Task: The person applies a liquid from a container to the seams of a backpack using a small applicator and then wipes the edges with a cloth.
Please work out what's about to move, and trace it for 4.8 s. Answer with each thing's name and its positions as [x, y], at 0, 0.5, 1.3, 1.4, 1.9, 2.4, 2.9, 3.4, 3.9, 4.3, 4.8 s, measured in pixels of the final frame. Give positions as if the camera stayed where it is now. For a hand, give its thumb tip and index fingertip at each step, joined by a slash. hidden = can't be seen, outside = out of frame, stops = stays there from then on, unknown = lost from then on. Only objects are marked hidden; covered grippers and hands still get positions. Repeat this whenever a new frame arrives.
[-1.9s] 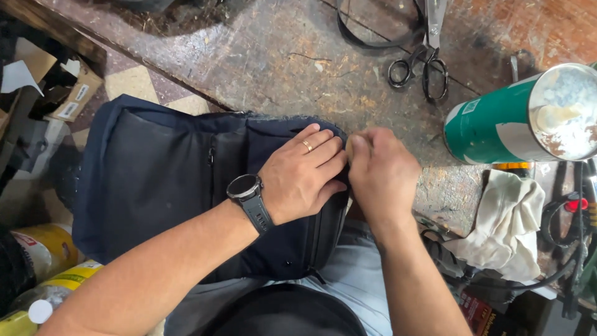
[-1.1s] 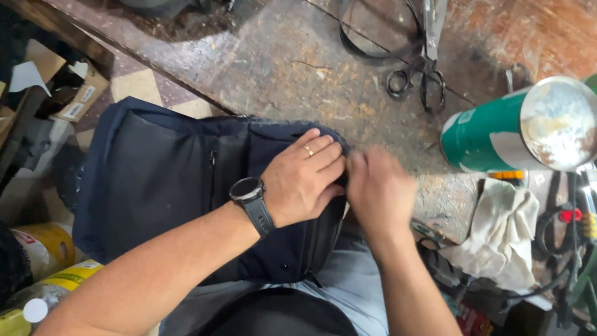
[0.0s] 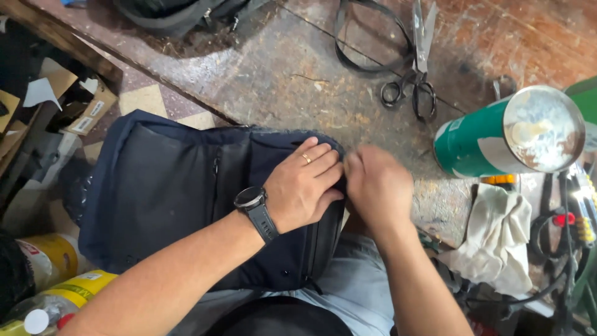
small tan oval applicator: [346, 166] [346, 160] [338, 151] [341, 154] [341, 154] hidden hidden hidden hidden hidden hidden
right hand: [347, 156]/[353, 156] [340, 147]/[345, 142] [336, 138]/[340, 138] [339, 141]/[342, 139] [336, 143]/[339, 140] [327, 133]/[330, 129] [355, 169]/[354, 163] [337, 145]/[339, 143] [340, 149]/[339, 144] [349, 141]/[350, 136] [334, 140]/[337, 135]

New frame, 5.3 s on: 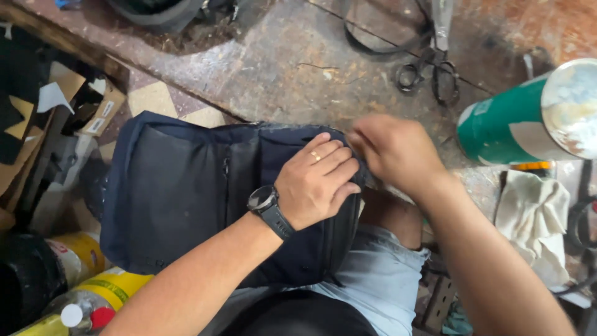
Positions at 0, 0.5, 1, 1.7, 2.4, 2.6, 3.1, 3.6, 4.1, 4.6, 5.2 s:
navy and black backpack: [228, 203] [226, 203] [228, 202] [227, 206] [215, 213] [213, 210] [209, 208] [205, 207] [198, 208] [203, 209] [211, 212]
teal and white can with spout: [530, 117] [530, 117] [530, 117] [530, 117] [544, 112] [543, 135] [438, 166] [426, 154] [417, 141] [491, 105] [551, 50]
small tan oval applicator: hidden hidden [353, 138] hidden hidden hidden hidden hidden hidden [493, 196] [493, 196]
left hand: [366, 184]/[360, 159] [367, 182]/[361, 158] [369, 186]/[362, 161] [364, 192]/[362, 164] [345, 180]/[358, 158] [345, 184]/[358, 162] [343, 178]/[354, 164] [343, 172]/[350, 165] [339, 172]/[347, 163] [336, 183]/[349, 163] [349, 193]/[350, 162]
right hand: [354, 137]/[354, 131] [365, 150]/[363, 142] [354, 137]/[355, 131] [376, 171]/[377, 168] [480, 130]/outside [476, 161]/outside [428, 216]/[454, 136] [426, 202]/[423, 122] [418, 187]/[411, 105] [438, 141]/[561, 63] [496, 120]/[576, 113]

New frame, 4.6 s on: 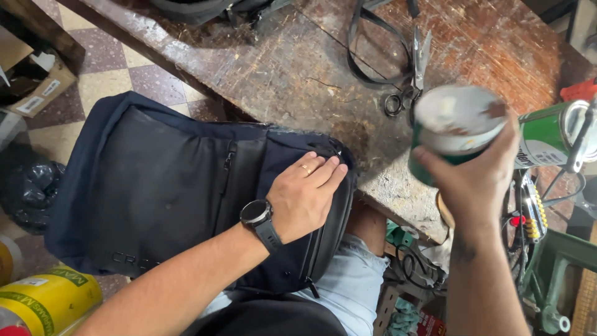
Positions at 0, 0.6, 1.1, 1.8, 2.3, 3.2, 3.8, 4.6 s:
navy and black backpack: [201, 201] [214, 204] [226, 200] [227, 193] [226, 190] [225, 189] [229, 190] [232, 193]
teal and white can with spout: [455, 133] [482, 105] stops
small tan oval applicator: [444, 209] [444, 209] [442, 194] [352, 153] [351, 154] [342, 139] [359, 151] [356, 181]
left hand: [333, 185]/[346, 168] [342, 196]/[346, 168] [344, 195]/[349, 168] [347, 195]/[348, 165] [346, 194]/[349, 165] [346, 196]/[347, 166] [345, 196]/[348, 166] [353, 207]/[348, 165]
right hand: [420, 156]/[505, 109] [453, 147]/[503, 148] [443, 188]/[444, 190] [357, 144]/[360, 142] [356, 149]/[359, 148] [345, 137]/[348, 133] [356, 147]/[356, 143] [355, 167]/[357, 163]

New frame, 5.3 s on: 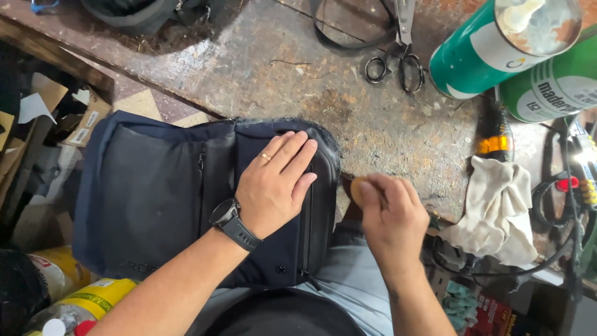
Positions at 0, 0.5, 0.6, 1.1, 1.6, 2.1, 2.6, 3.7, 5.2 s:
navy and black backpack: [203, 201] [203, 197] [201, 196] [191, 192] [187, 195] [184, 193] [181, 195] [181, 200] [181, 201]
small tan oval applicator: [357, 191] [329, 133] [335, 147] [312, 121] [273, 114] [280, 116] hidden hidden hidden
left hand: [315, 172]/[316, 143] [316, 174]/[316, 142] [317, 175]/[316, 142] [313, 176]/[312, 142] [310, 175]/[312, 145] [310, 174]/[309, 143] [308, 177]/[308, 146] [318, 196]/[309, 146] [324, 195]/[311, 144]
right hand: [362, 182]/[368, 177] [336, 125]/[341, 121] [337, 130]/[342, 126] [313, 108]/[314, 106] [282, 108]/[276, 109] [279, 109]/[275, 110] [266, 117]/[262, 111] [241, 115]/[243, 116] [244, 116]/[246, 106]

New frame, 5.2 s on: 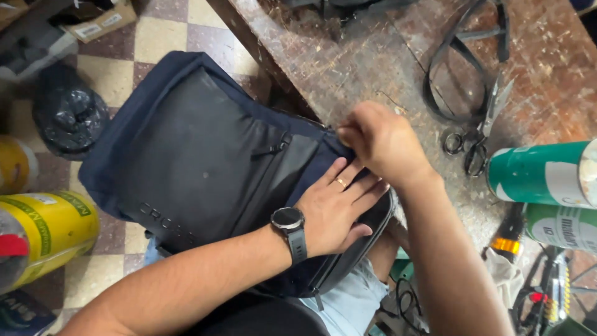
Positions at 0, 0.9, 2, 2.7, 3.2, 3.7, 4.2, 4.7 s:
navy and black backpack: [235, 177] [235, 175] [237, 180] [245, 184] [279, 204] [273, 195] [258, 181] [247, 176]
small tan oval applicator: hidden hidden hidden [417, 263] [344, 279] [349, 252] [379, 180] [374, 194]
left hand: [376, 235]/[386, 187] [372, 233]/[388, 185] [369, 232]/[386, 185] [366, 221]/[382, 188] [366, 206]/[392, 183] [358, 211]/[381, 181] [355, 203]/[371, 176] [356, 201]/[376, 174]
right hand: [339, 132]/[346, 126] [335, 137]/[343, 132] [335, 130]/[336, 128] [429, 252]/[423, 247] [349, 251]/[347, 268] [354, 226]/[352, 249] [386, 180]/[393, 179] [379, 185]/[386, 186]

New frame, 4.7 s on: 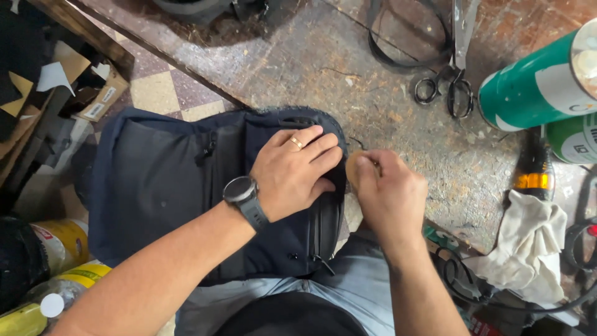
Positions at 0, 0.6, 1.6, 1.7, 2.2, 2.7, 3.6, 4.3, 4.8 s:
small tan oval applicator: [354, 168] [350, 166] [364, 154] [344, 135] [354, 165] [346, 150] [459, 178] [464, 180] [469, 182]
off-white cloth: [524, 250] [524, 250] [524, 250] [524, 250] [524, 250] [524, 250] [524, 250] [428, 170] [371, 169]
left hand: [337, 182]/[342, 148] [343, 181]/[343, 147] [345, 185]/[335, 153] [346, 186]/[334, 154] [337, 183]/[324, 160] [336, 183]/[319, 163] [334, 176]/[320, 160] stops
right hand: [355, 157]/[364, 155] [355, 152]/[363, 151] [368, 146]/[374, 141] [351, 133]/[354, 127] [352, 148]/[350, 144] [347, 142]/[349, 139] [476, 176]/[477, 164] [430, 171]/[465, 166] [367, 165]/[364, 162]

